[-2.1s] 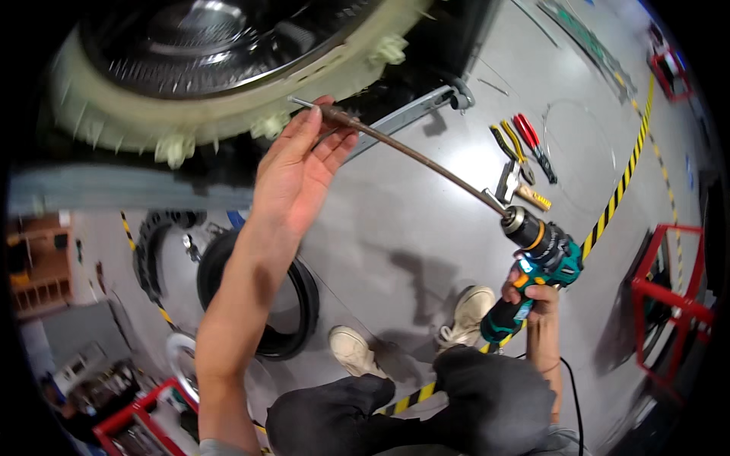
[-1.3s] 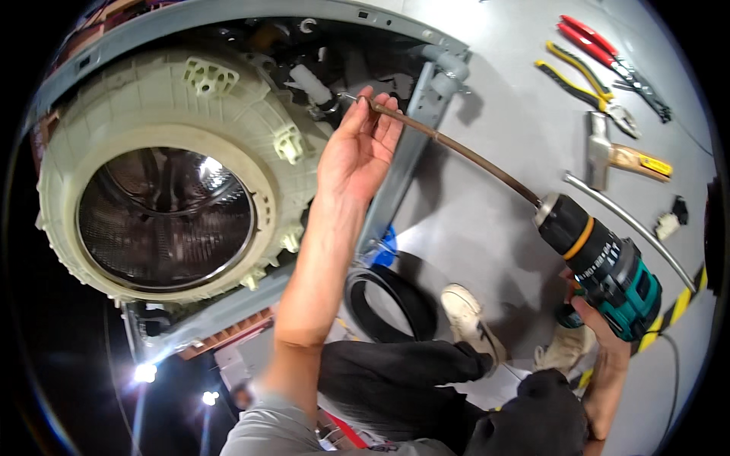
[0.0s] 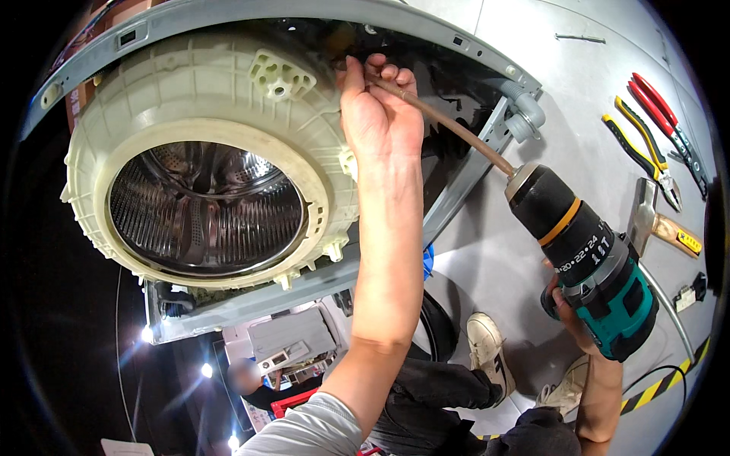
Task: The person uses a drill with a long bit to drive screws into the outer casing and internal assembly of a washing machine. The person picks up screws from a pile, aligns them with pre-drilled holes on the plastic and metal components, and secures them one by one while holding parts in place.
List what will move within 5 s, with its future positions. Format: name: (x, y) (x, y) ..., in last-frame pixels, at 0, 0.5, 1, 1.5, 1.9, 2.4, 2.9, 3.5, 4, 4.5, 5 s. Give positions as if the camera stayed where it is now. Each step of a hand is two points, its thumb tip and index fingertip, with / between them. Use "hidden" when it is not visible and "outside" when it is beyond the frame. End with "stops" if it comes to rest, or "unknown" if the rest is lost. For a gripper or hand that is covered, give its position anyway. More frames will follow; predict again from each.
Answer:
teal cordless drill with long bit: (586, 264) (571, 280) (544, 303) (487, 346) (540, 314) (514, 310) (486, 336) (530, 315) (487, 329) (481, 330) (500, 300)
left hand: (346, 62)/(362, 61) (342, 66)/(358, 59) (334, 65)/(349, 60) (332, 69)/(343, 64) (329, 71)/(344, 62) (323, 73)/(337, 57) (292, 182)/(317, 180) (279, 145)/(291, 125) stops
right hand: (571, 302)/(576, 274) (562, 285)/(576, 249) (549, 312)/(555, 262) (542, 340)/(540, 290) (543, 339)/(555, 267) (515, 339)/(536, 262) (504, 346)/(526, 283) (521, 351)/(550, 259) (511, 350)/(530, 276) (506, 351)/(531, 258) (506, 344)/(536, 234)

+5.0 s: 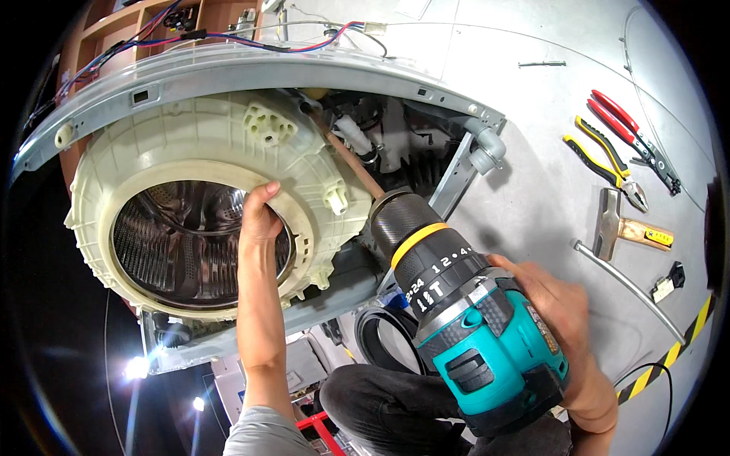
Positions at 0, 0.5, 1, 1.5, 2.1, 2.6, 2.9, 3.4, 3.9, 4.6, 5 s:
teal cordless drill with long bit: (462, 310) (442, 308) (434, 307) (443, 293) (441, 288) (425, 301) (427, 306) (504, 331) (511, 333) (489, 318) (474, 326)
left hand: (269, 185)/(280, 164) (271, 185)/(281, 163) (271, 185)/(282, 165) (269, 180)/(280, 160) (270, 179)/(280, 160) (270, 180)/(280, 161) (272, 179)/(282, 160) (274, 177)/(285, 158) (270, 171)/(281, 157) stops
right hand: (472, 346)/(487, 255) (457, 338)/(470, 253) (460, 324)/(463, 253) (464, 309)/(468, 241) (462, 304)/(467, 238) (469, 299)/(458, 242) (483, 292)/(466, 249) (544, 311)/(536, 263) (511, 344)/(518, 300) (483, 342)/(493, 289) (467, 354)/(480, 300)

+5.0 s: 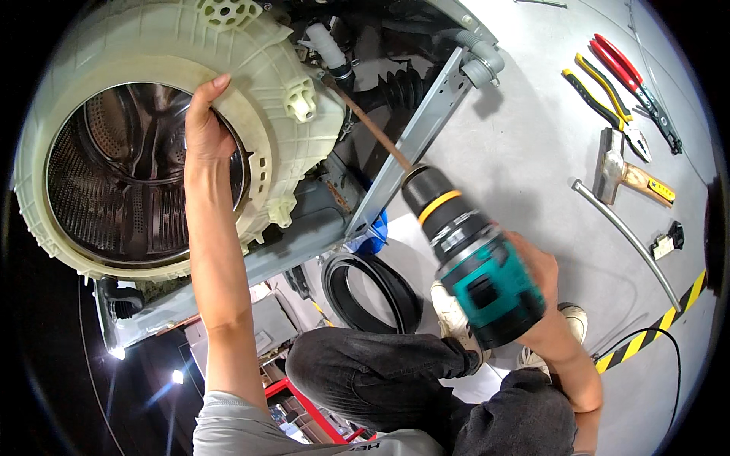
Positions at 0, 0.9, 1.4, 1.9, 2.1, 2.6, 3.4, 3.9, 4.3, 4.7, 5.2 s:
teal cordless drill with long bit: (477, 262) (455, 255) (450, 259) (450, 256) (447, 256) (462, 252) (476, 242) (506, 274) (550, 291) (585, 275) (628, 280)
right hand: (469, 298)/(483, 228) (474, 271)/(476, 208) (481, 258)/(475, 205) (491, 249)/(473, 207) (493, 239)/(473, 209) (490, 233)/(475, 208) (503, 234)/(484, 201) (536, 269)/(513, 237) (557, 301)/(567, 247) (552, 250)/(560, 223) (538, 178)/(549, 136)

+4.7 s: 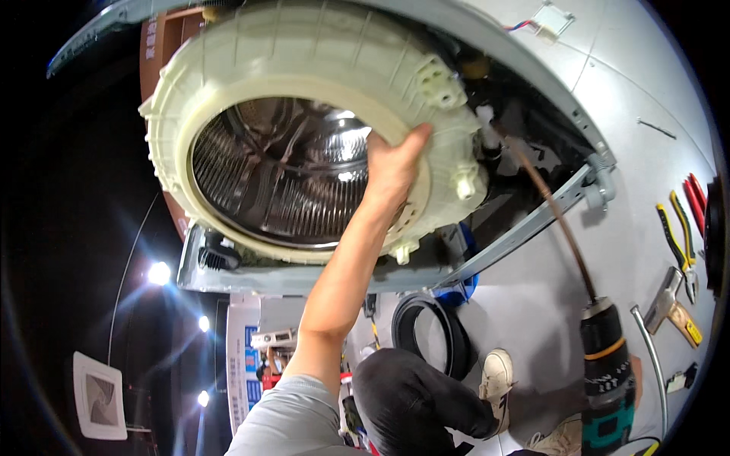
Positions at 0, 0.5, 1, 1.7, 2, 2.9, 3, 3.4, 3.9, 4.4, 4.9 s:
teal cordless drill with long bit: (608, 388) (630, 398) (602, 302) (646, 401) hidden hidden hidden hidden (567, 455) outside outside
silver screw: hidden hidden hidden hidden hidden hidden hidden hidden hidden (416, 291) (405, 274)
left hand: (424, 131)/(406, 110) (431, 144)/(412, 116) (425, 146)/(409, 123) (430, 137)/(426, 125) (391, 301)/(387, 298) (412, 314)/(413, 313) (411, 315)/(414, 315) (425, 298)/(425, 299) (406, 297)/(409, 296) (415, 293)/(419, 290) (392, 286)/(396, 284)
right hand: (594, 361)/(608, 343) (604, 308)/(622, 279) (580, 284)/(600, 249) (614, 376)/(639, 345) unknown

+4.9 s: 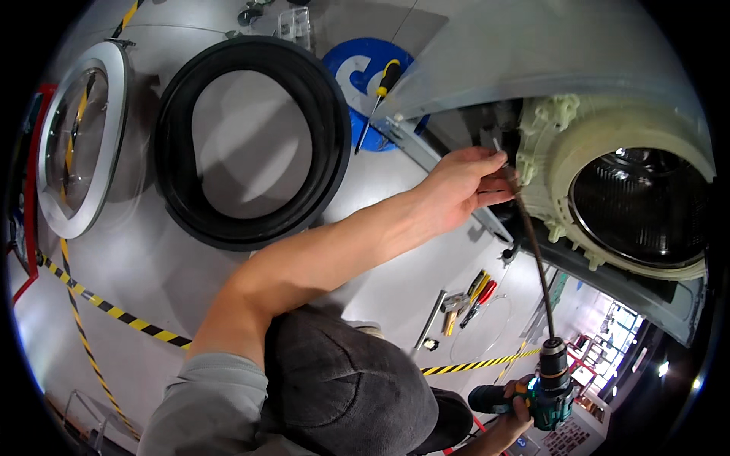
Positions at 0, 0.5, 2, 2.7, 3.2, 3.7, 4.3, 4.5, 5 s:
teal cordless drill with long bit: (551, 393) (513, 410) (486, 411) (494, 399) (496, 399) (467, 398) (464, 401) (446, 397) (398, 365)
silver screw: (497, 147) (513, 120) (658, 78) (624, 15) (620, 11) hidden hidden hidden hidden
left hand: (502, 154)/(507, 161) (506, 123)/(513, 132) (686, 112)/(687, 133) unknown
right hand: (515, 399)/(536, 375) (466, 405)/(488, 384) (452, 382)/(468, 371) (451, 367)/(467, 354) (452, 366)/(466, 351) (435, 361)/(454, 343) (462, 365)/(488, 336) (448, 353)/(465, 323) (431, 305)/(428, 304)

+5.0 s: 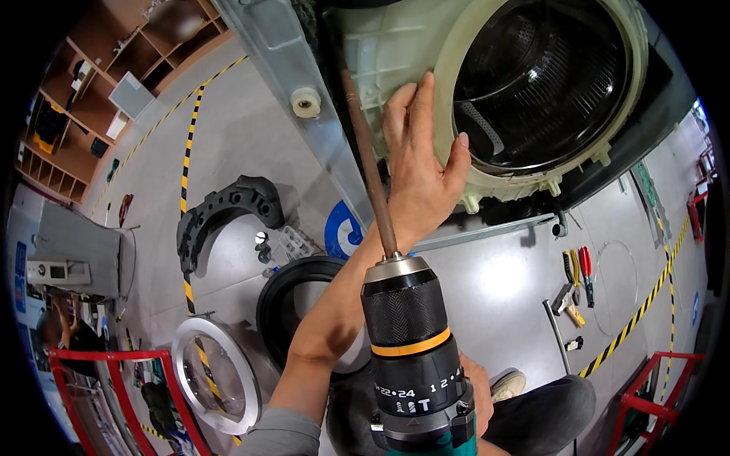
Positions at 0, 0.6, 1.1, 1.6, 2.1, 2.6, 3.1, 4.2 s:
teal cordless drill with long bit: (420, 405) (403, 393) (417, 381) (431, 365) (428, 350) (400, 347) (388, 347) (671, 367)
left hand: (459, 140)/(428, 76) (464, 138)/(431, 74) (458, 130)/(426, 69) (456, 133)/(425, 72) (459, 135)/(425, 72) (455, 133)/(421, 69) (458, 137)/(423, 72) (380, 275)/(375, 272)
right hand: (418, 365)/(427, 363) (422, 356)/(423, 337) (433, 367)/(451, 313) (429, 366)/(467, 295) (426, 362)/(468, 282) (426, 355)/(463, 276) (445, 348)/(448, 283) (652, 381)/(657, 350)

